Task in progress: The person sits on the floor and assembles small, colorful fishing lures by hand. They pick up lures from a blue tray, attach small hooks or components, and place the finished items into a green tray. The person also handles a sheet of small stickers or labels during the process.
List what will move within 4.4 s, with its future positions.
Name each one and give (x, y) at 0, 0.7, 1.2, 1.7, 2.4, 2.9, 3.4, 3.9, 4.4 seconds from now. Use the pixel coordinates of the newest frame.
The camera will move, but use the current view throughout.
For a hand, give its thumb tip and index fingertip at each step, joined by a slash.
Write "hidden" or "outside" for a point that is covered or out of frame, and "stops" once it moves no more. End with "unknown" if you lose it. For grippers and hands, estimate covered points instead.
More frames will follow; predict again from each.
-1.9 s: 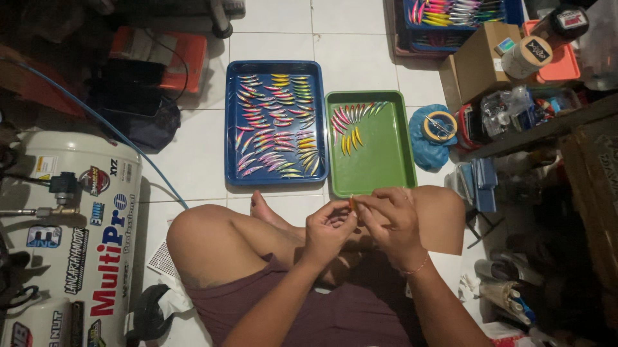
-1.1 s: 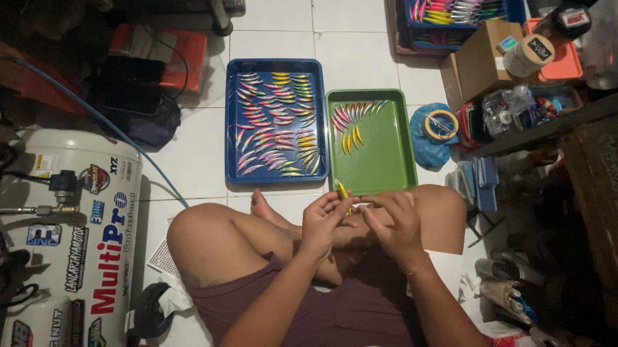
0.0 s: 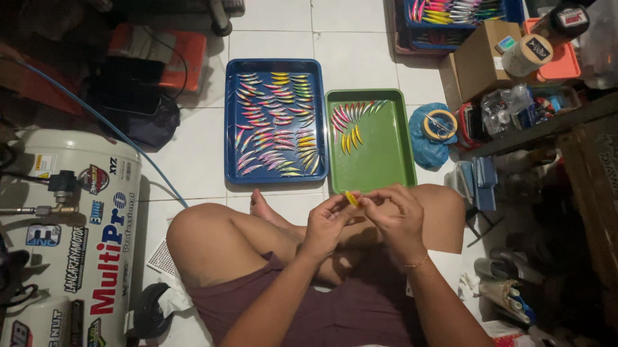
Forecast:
yellow fishing lure: (351, 199) (350, 199) (352, 198) (353, 197) (343, 195) (352, 192) (279, 143) (262, 166) (260, 165)
left hand: (358, 205)/(357, 190) (354, 205)/(358, 196) (362, 208)/(364, 200) (362, 209)/(364, 200) (350, 200)/(343, 197) (341, 197)/(339, 192) (269, 146)/(269, 145) (246, 170)/(250, 169) (243, 170)/(242, 168)
right hand: (362, 199)/(366, 196) (352, 206)/(355, 198) (358, 203)/(358, 197) (356, 203)/(355, 199) (351, 212)/(354, 202) (364, 195)/(366, 193) (372, 149)/(376, 152) (370, 143)/(372, 145) (362, 139)/(372, 136)

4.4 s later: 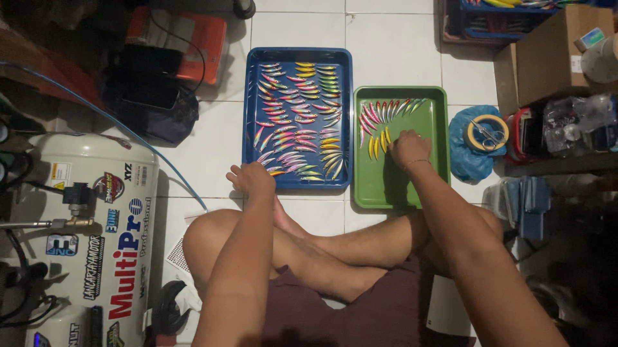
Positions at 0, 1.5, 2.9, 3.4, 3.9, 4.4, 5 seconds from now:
yellow fishing lure: (276, 173) (268, 182) stops
yellow fishing lure: (388, 137) (364, 212) (361, 254) (356, 252) (355, 251) (361, 271) (364, 267)
left hand: (258, 178)/(257, 174) (366, 208)/(357, 200) (371, 247)/(369, 234) (365, 241)/(362, 230) (365, 241)/(363, 230) (368, 251)/(368, 241) (369, 254)/(368, 241)
right hand: (391, 144)/(403, 141) (370, 222)/(366, 215) (378, 242)/(392, 232) (371, 249)/(375, 245) (377, 250)/(377, 246) (367, 251)/(369, 246) (370, 252)/(371, 250)

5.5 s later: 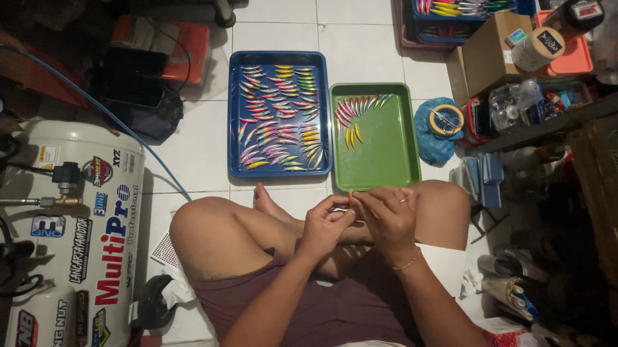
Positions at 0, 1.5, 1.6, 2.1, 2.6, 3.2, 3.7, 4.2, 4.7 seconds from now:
yellow fishing lure: (351, 196) (351, 198) (351, 198) (348, 195) (349, 195) (351, 194) (352, 195) (358, 208) (361, 207)
left hand: (356, 212)/(354, 200) (351, 199)/(357, 187) (352, 200)/(358, 186) (351, 201)/(354, 192) (353, 201)/(357, 194) (356, 206)/(357, 197) (354, 206)/(356, 201) (358, 211)/(363, 205) (362, 218)/(364, 207)
right hand: (355, 199)/(355, 196) (366, 200)/(367, 197) (366, 200)/(367, 197) (354, 198)/(355, 192) (351, 198)/(354, 192) (354, 199)/(355, 196) (355, 200)/(355, 196) (363, 186)/(359, 192) (393, 176)/(388, 186)

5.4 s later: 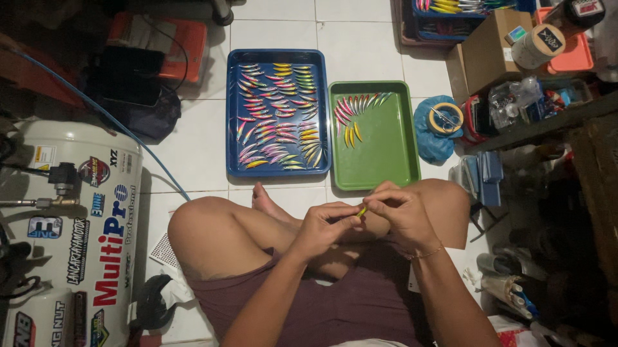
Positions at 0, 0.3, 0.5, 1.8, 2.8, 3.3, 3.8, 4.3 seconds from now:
yellow fishing lure: (362, 211) (363, 207) (359, 206) (359, 207) (348, 199) (339, 195) (351, 189) hidden
left hand: (362, 219)/(363, 209) (359, 214)/(361, 203) (358, 216)/(362, 205) (356, 215)/(359, 205) (351, 207)/(354, 197) (344, 198)/(338, 195) (339, 194)/(335, 191) (264, 144)/(259, 142)
right hand: (365, 203)/(364, 198) (376, 191)/(375, 191) (405, 174)/(400, 183) (397, 183)/(392, 201) (388, 185)/(389, 196) (345, 207)/(347, 202) (358, 193)/(361, 191) (384, 166)/(388, 162)

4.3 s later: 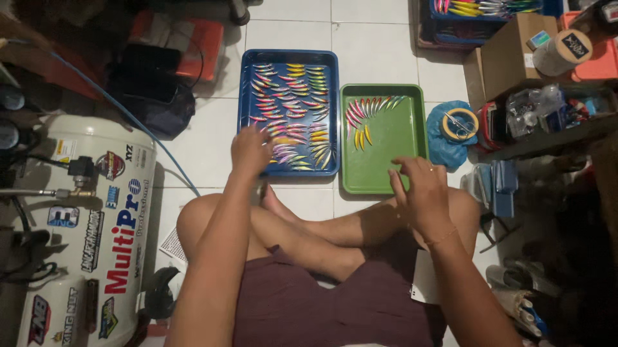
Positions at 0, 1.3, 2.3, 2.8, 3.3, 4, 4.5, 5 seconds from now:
yellow fishing lure: (368, 135) (368, 135) (365, 180) (337, 191) (348, 202) stops
left hand: (272, 144)/(267, 141) (253, 160)/(252, 162) (364, 190)/(356, 178) (338, 203)/(339, 193) (350, 210)/(352, 201) (346, 207)/(348, 200) (352, 211)/(350, 204) (348, 215)/(350, 207)
right hand: (390, 171)/(394, 167) (373, 135)/(379, 136) (368, 185)/(365, 180) (377, 208)/(378, 193) (366, 207)/(377, 196) (357, 210)/(360, 204) (357, 204)/(359, 200) (350, 206)/(353, 201)

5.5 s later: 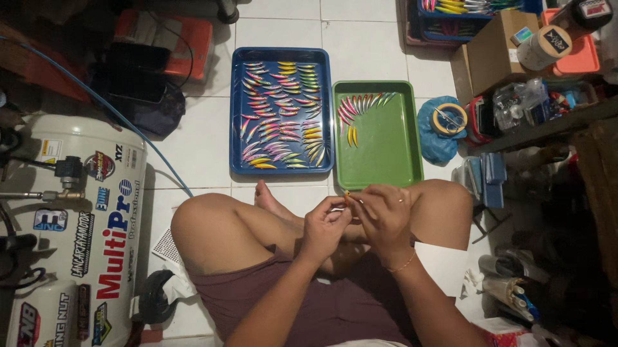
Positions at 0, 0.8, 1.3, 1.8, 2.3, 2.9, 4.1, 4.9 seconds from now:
left hand: (350, 210)/(351, 201) (346, 198)/(347, 193) (350, 202)/(352, 190) (350, 202)/(353, 192) (354, 208)/(356, 199) (353, 206)/(357, 199) (356, 209)/(360, 201) (341, 199)/(327, 190)
right hand: (353, 200)/(353, 195) (358, 206)/(360, 198) (364, 202)/(366, 201) (366, 198)/(365, 195) (351, 203)/(354, 197) (352, 203)/(353, 198) (355, 203)/(355, 199) (359, 205)/(360, 199)

